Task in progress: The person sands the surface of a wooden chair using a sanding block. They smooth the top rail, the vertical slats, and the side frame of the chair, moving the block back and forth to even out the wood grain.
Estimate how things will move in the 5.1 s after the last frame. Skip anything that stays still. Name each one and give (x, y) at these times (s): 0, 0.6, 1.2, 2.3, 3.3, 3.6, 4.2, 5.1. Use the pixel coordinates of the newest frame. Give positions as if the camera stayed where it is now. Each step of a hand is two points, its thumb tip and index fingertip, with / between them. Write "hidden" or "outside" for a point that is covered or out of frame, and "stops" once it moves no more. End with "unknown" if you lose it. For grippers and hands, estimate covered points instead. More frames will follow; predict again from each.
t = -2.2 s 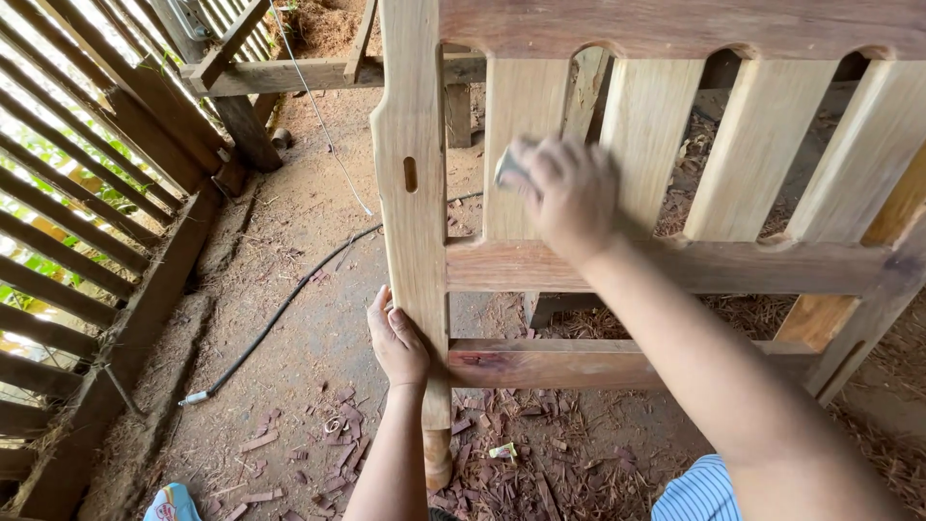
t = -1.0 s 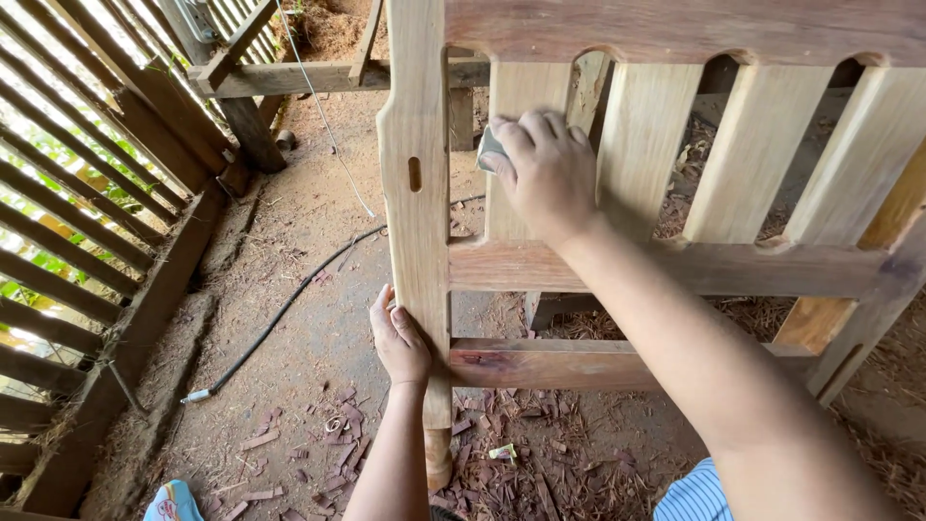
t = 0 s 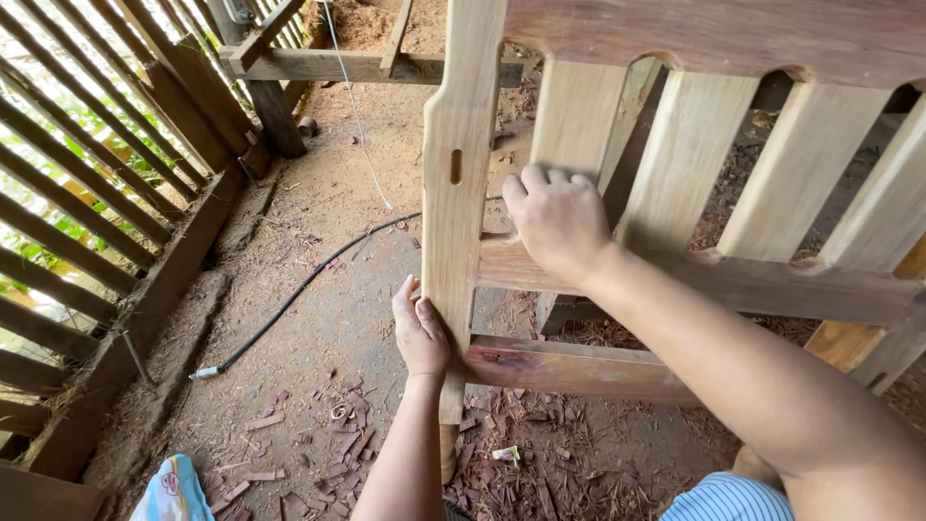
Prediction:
dark grey sanding block: hidden hidden (647, 269) (599, 326) (509, 176) (495, 175) (508, 175) (508, 182)
left hand: (423, 297)/(410, 277) (422, 298)/(409, 278) (485, 291)/(470, 261) (617, 372)/(585, 330) (527, 173)/(505, 163) (498, 186)/(495, 186) (514, 199)/(502, 177) (523, 183)/(515, 177)
right hand: (519, 184)/(528, 174) (540, 139)/(544, 134) (626, 269)/(649, 237) (601, 341)/(612, 334) (569, 341)/(583, 320) (570, 335)/(579, 326) (573, 331)/(579, 322) (577, 329)/(578, 327)

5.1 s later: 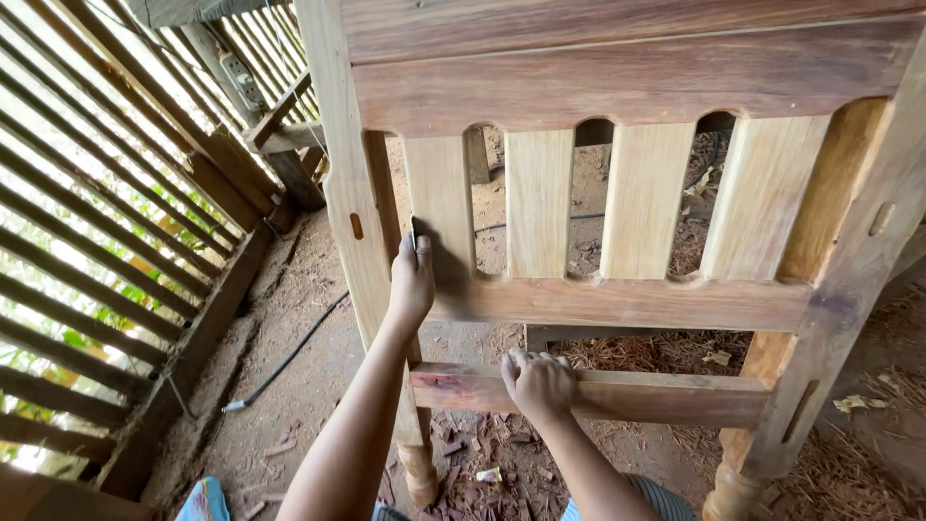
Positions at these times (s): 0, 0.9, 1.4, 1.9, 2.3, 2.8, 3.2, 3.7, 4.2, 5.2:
dark grey sanding block: (415, 233) (410, 200) (405, 189) (411, 180) (407, 153) (403, 157) (411, 206) (419, 228) (416, 236) (386, 243)
left hand: (424, 233)/(425, 227) (420, 194)/(425, 194) (418, 187)/(428, 185) (420, 173)/(430, 177) (414, 155)/(430, 154) (406, 165)/(425, 164) (415, 208)/(418, 199) (426, 233)/(422, 218) (423, 238)/(418, 219) (386, 238)/(392, 241)

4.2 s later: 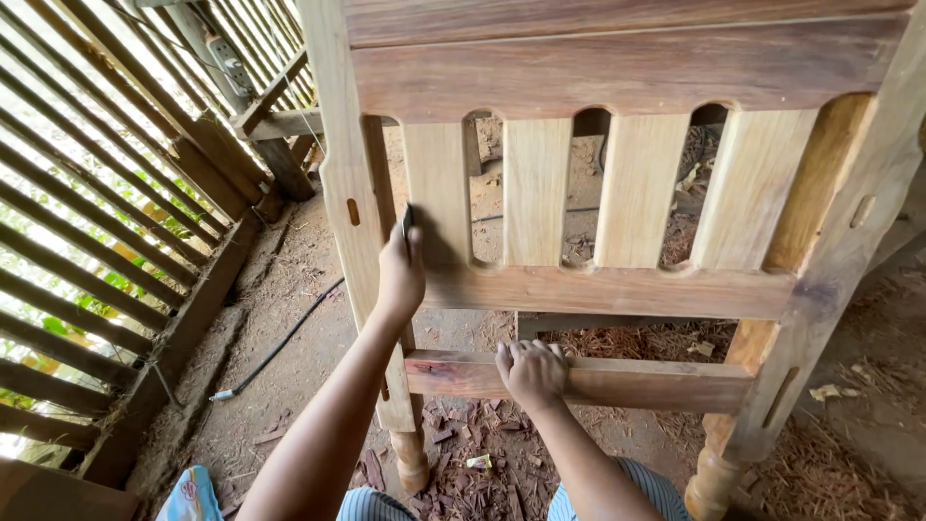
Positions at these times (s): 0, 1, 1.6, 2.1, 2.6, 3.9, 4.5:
dark grey sanding block: (408, 226) (378, 233) (402, 129) (414, 135) (411, 171) (403, 224) (403, 211)
left hand: (415, 228)/(410, 209) (378, 227)/(384, 230) (407, 133)/(402, 124) (421, 134)/(407, 119) (409, 171)/(425, 172) (408, 233)/(414, 226) (404, 219)/(422, 231)

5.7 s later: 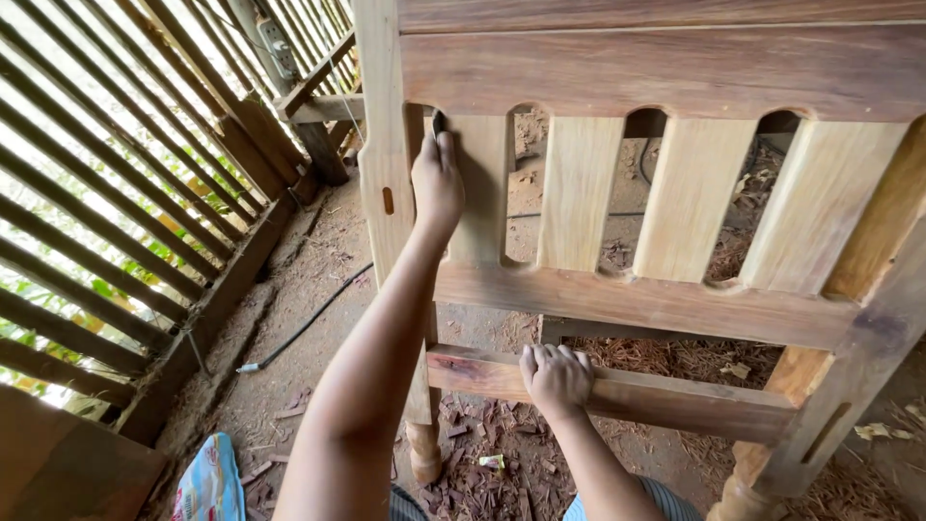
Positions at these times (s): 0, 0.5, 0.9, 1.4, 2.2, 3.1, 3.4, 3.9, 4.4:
dark grey sanding block: (438, 124) (485, 330) (523, 347) (509, 348) (509, 343) (515, 345) (514, 348) (416, 195) (418, 179)
left hand: (442, 138)/(454, 139) (468, 322)/(477, 328) (472, 321)/(439, 284) (467, 246)/(434, 226) (467, 193)/(435, 157) (479, 232)/(451, 188) (524, 375)/(503, 332) (404, 198)/(403, 192) (423, 197)/(414, 163)
right hand: (528, 347)/(533, 361) (511, 363)/(519, 346) (511, 357)/(508, 356) (505, 359)/(509, 370) (508, 355)/(514, 371) (512, 359)/(515, 369) (514, 359)/(508, 361) (534, 345)/(535, 335) (527, 348)/(531, 333)

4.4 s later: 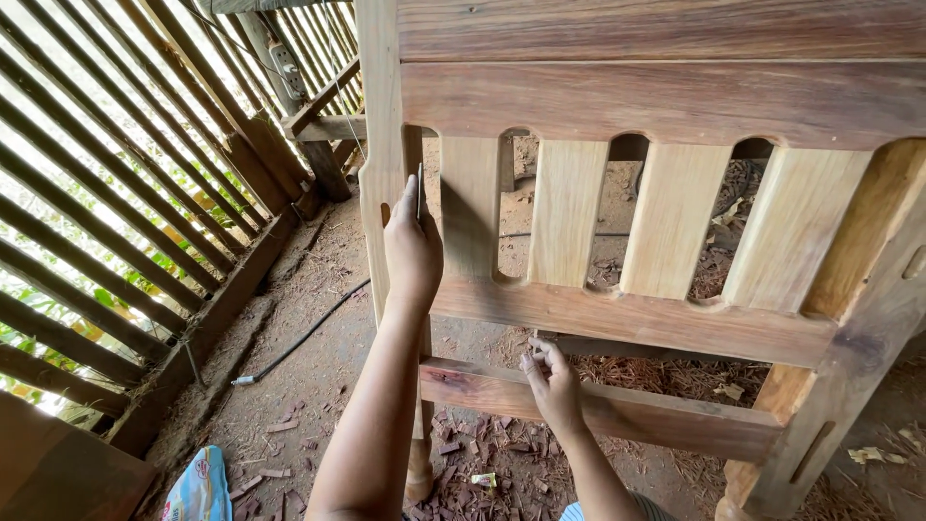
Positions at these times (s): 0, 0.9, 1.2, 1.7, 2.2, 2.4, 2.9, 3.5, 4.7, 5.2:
dark grey sanding block: (420, 191) (433, 163) (438, 155) (438, 163) (439, 171) (439, 174) (439, 145) (440, 178) (515, 372) (521, 368)
left hand: (424, 208)/(416, 176) (442, 113)/(450, 152) (429, 117)/(439, 162) (439, 115)/(452, 150) (441, 122)/(453, 145) (444, 181)/(437, 165) (441, 150)/(438, 140) (450, 184)/(448, 183) (448, 178)/(451, 172) (498, 158)/(467, 116)
right hand: (524, 358)/(528, 343) (512, 361)/(531, 372) (509, 363)/(530, 370) (513, 361)/(530, 377) (514, 361)/(531, 379) (513, 360)/(530, 379) (515, 359)/(530, 380) (514, 360)/(529, 378) (526, 361)/(528, 347) (528, 365)/(534, 359)

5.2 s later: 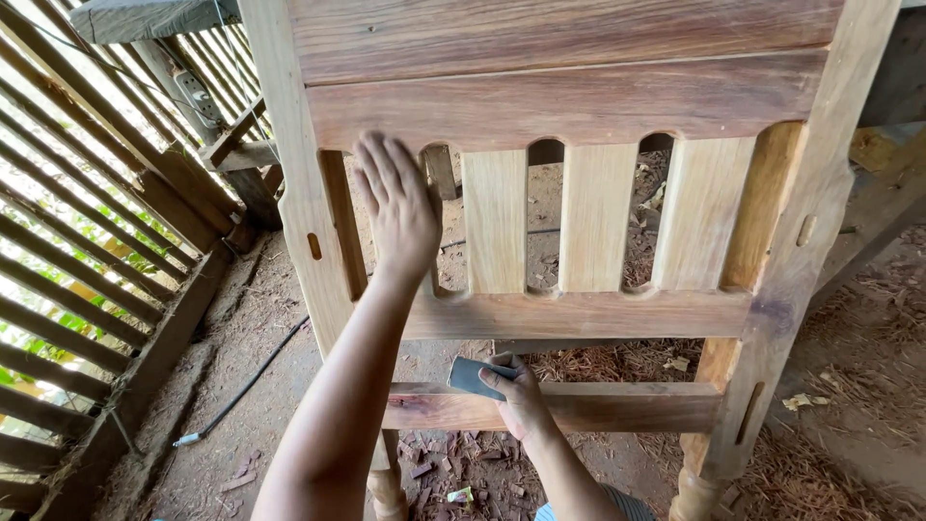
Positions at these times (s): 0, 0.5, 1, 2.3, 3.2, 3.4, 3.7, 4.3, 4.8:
dark grey sanding block: (479, 379) (483, 381) (435, 263) (427, 181) (431, 247) (434, 182) (439, 261) (438, 208) (437, 163)
left hand: (423, 178)/(385, 140) (431, 234)/(419, 185) (386, 257)/(374, 246) (390, 255)/(370, 239) stops
right hand: (485, 375)/(491, 368) (487, 378)/(488, 376) (427, 284)/(441, 247) (412, 199)/(433, 171) (413, 265)/(436, 229) (418, 205)/(435, 179) (421, 286)/(443, 258) (419, 214)/(441, 179) (424, 184)/(439, 153)

